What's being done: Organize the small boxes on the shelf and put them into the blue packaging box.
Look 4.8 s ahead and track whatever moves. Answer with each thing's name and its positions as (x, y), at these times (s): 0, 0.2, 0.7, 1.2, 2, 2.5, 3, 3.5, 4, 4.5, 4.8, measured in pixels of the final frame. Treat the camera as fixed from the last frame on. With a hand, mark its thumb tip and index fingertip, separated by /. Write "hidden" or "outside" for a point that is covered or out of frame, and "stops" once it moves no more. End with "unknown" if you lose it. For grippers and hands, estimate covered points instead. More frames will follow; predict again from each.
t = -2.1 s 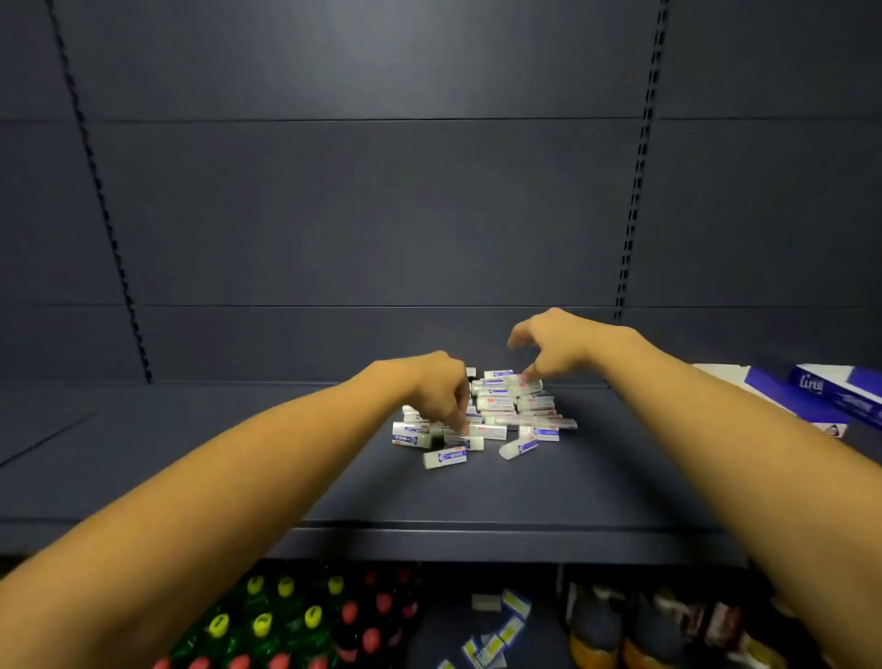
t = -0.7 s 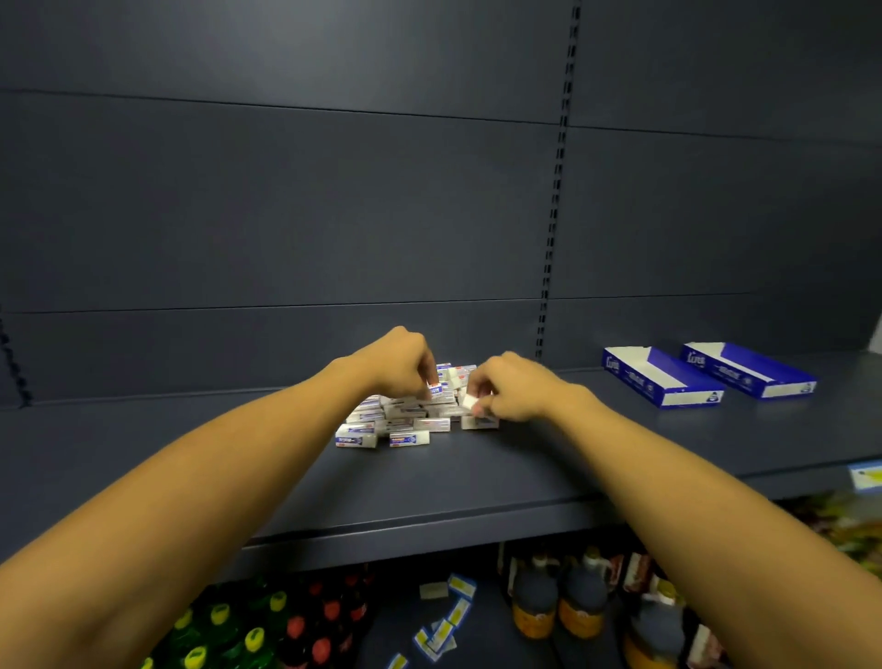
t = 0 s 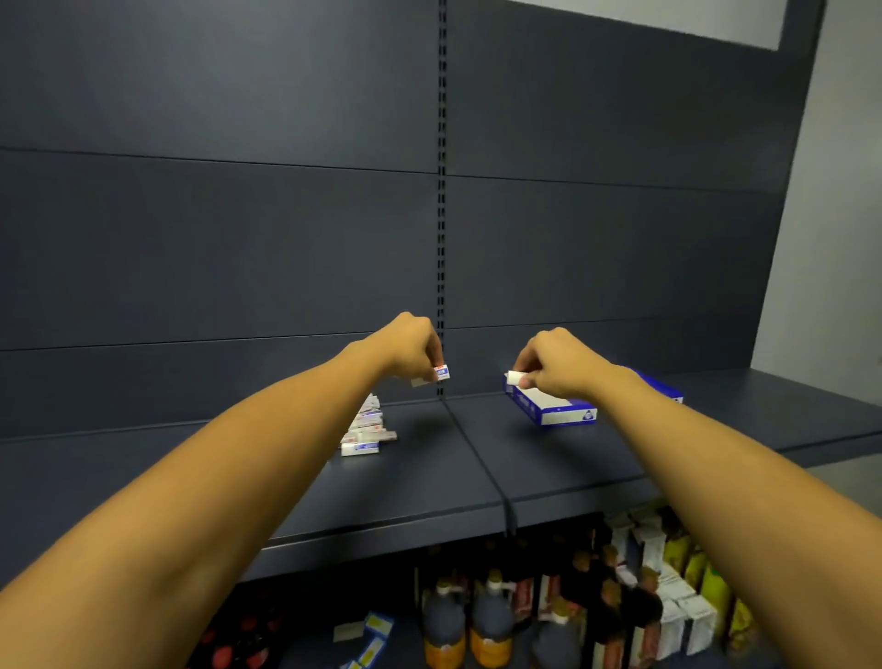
small white box with blue label: (434, 375) (473, 368) (503, 367) (526, 364) (528, 374) (524, 384) stops
small white box with blue label: (518, 378) (572, 379) (576, 370) (556, 358) (543, 357) (542, 362) (541, 366) (540, 365) (538, 365) (534, 376) (535, 380)
left hand: (432, 375)/(435, 366) (470, 369)/(471, 359) (502, 366)/(503, 360) (524, 365)/(521, 361) (526, 372)/(525, 371) (518, 378)/(521, 378) (512, 377)/(514, 376) (515, 378)/(513, 376) (514, 374)/(513, 372) (510, 376)/(517, 378) (509, 378)/(515, 384)
right hand: (523, 384)/(517, 377) (578, 381)/(568, 376) (577, 374)/(569, 369) (560, 362)/(554, 357) (544, 360)/(541, 358) (540, 365)/(542, 360) (538, 369)/(540, 364) (539, 367)/(538, 364) (536, 361)/(534, 362) (532, 373)/(529, 372) (533, 376)/(530, 375)

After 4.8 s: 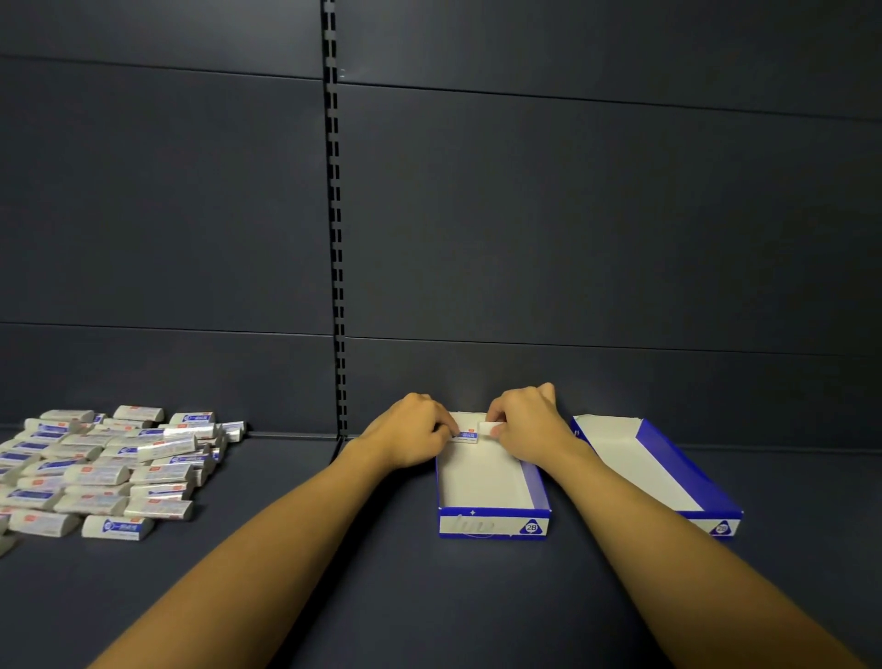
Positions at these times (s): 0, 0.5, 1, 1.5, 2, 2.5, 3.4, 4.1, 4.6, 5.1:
small white box with blue label: hidden hidden hidden hidden hidden hidden (100, 475) (100, 475) (100, 475) (84, 485)
left hand: (441, 423)/(456, 430) (441, 424)/(452, 431) (442, 424)/(455, 429) (399, 389)/(413, 386) (339, 430)/(334, 433) (175, 474)/(180, 467) outside/(22, 467) (45, 460)/(68, 451) (56, 463)/(81, 452) (48, 458)/(73, 451)
right hand: (489, 421)/(487, 418) (486, 430)/(489, 420) (485, 430)/(488, 419) (537, 396)/(531, 381) (502, 448)/(503, 427) (373, 489)/(381, 457) (163, 485)/(171, 461) (184, 428)/(175, 416) (118, 454)/(114, 444) (99, 485)/(84, 485)

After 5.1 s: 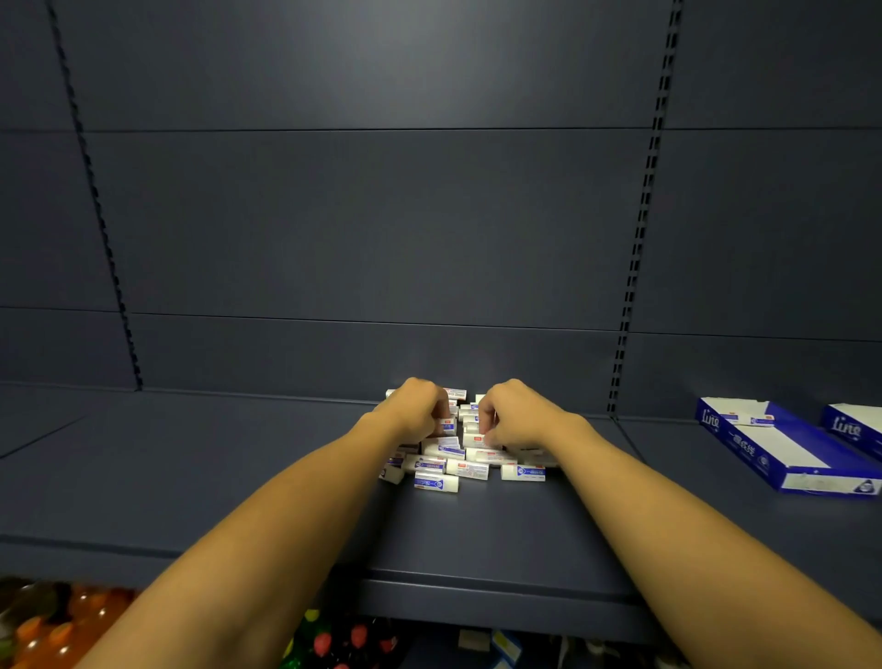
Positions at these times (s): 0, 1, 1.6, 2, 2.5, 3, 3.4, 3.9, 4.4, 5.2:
small white box with blue label: (444, 428) (473, 384) (568, 405) (689, 423) (773, 405) (749, 391) (748, 398) (748, 410) (743, 424) (740, 424)
small white box with blue label: (478, 440) (534, 399) (654, 408) (791, 440) outside (811, 405) (779, 407) (764, 402) (762, 404) (744, 426)
left hand: (429, 422)/(441, 418) (466, 383)/(471, 375) (556, 406)/(560, 397) (675, 422)/(673, 414) (754, 403)/(751, 401) (742, 391)/(738, 385) (740, 398)/(737, 392) (728, 408)/(734, 405) (728, 410)/(727, 414) (726, 413)/(717, 407)
right hand: (498, 440)/(490, 439) (546, 412)/(541, 399) (662, 425)/(659, 406) (810, 459)/(794, 438) outside (826, 411)/(810, 401) (780, 412)/(775, 403) (771, 408)/(767, 400) (766, 405)/(760, 398) (747, 419)/(741, 417)

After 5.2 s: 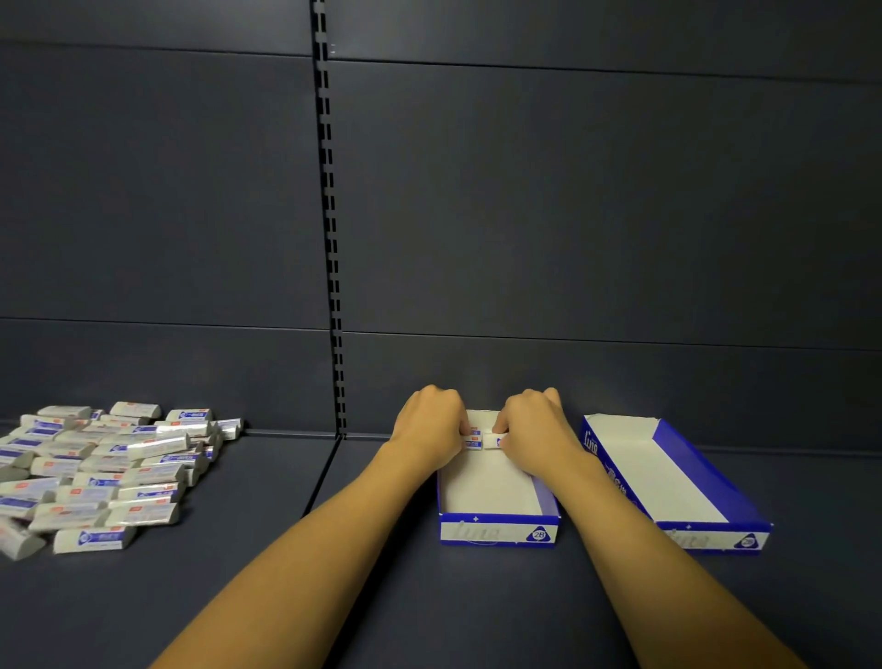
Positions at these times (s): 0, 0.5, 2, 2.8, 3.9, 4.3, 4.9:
left hand: (465, 429)/(463, 420) (463, 427)/(464, 419) (244, 478)/(261, 473) outside (1, 444)/(23, 443) outside/(14, 446) outside/(11, 437)
right hand: (499, 434)/(497, 430) (499, 438)/(498, 429) (457, 481)/(455, 463) (163, 452)/(178, 429) (168, 397)/(162, 387) (105, 392)/(95, 389) (34, 471)/(44, 455)

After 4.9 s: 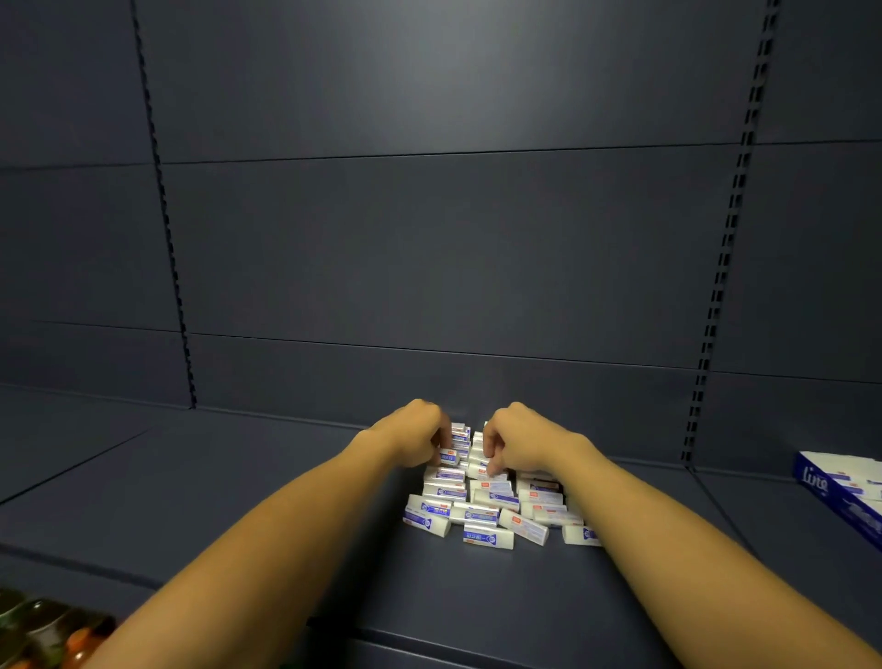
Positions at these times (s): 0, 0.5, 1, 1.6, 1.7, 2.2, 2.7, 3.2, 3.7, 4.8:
small white box with blue label: (446, 457) (438, 445) (439, 442) (451, 412) (463, 408) (558, 422) (674, 444) (846, 497) outside (876, 452)
small white box with blue label: (487, 473) (486, 472) (483, 467) (501, 418) (515, 416) (634, 443) (838, 504) outside outside outside
left hand: (431, 453)/(444, 443) (426, 442)/(435, 434) (426, 438)/(435, 432) (439, 416)/(446, 408) (452, 413)/(458, 407) (544, 427)/(550, 418) (659, 448)/(664, 435) (833, 507)/(828, 489) outside/(864, 475) (876, 455)/(868, 449)
right hand: (489, 473)/(492, 460) (494, 458)/(490, 457) (491, 464)/(489, 462) (506, 419)/(503, 419) (519, 416)/(517, 415) (649, 445)/(638, 444) (875, 503)/(854, 509) outside outside outside

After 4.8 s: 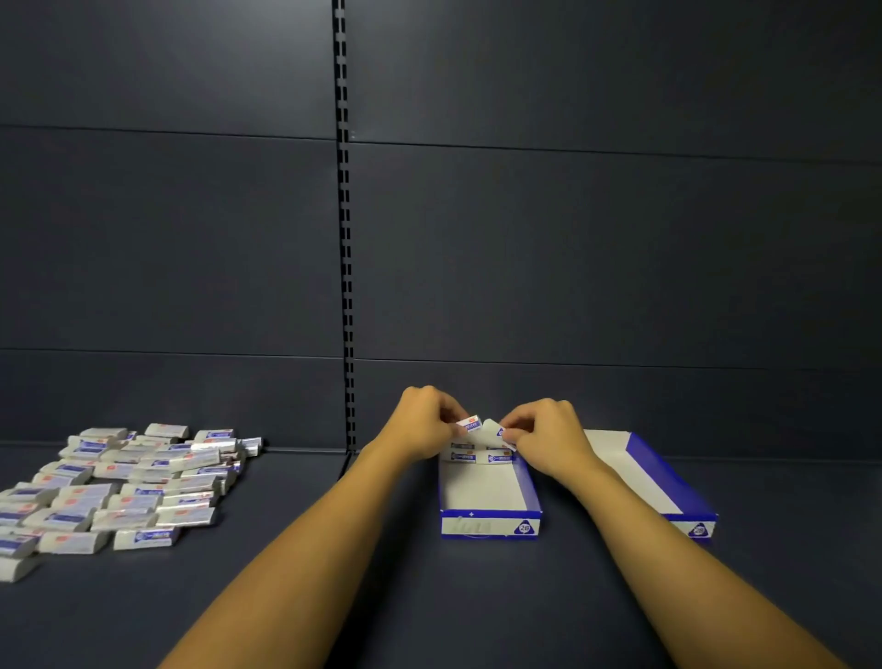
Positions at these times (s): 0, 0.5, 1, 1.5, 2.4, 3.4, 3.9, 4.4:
small white box with blue label: (467, 425) (467, 445) (468, 463) (467, 463) (466, 464) (467, 465) (467, 465) hidden
small white box with blue label: (498, 433) (496, 426) (495, 429) (497, 429) (489, 461) (502, 464) (502, 464) hidden
left hand: (463, 427)/(465, 422) (461, 445)/(465, 437) (461, 452)/(461, 446) (452, 451)/(455, 446) (449, 446)/(454, 439) (418, 425)/(428, 423) (320, 434)/(326, 437) (172, 472)/(171, 448)
right hand: (504, 432)/(500, 429) (503, 426)/(502, 421) (502, 427)/(500, 422) (502, 429)/(503, 423) (494, 453)/(496, 446) (505, 423)/(503, 423) (453, 432)/(448, 419) (350, 452)/(344, 441)

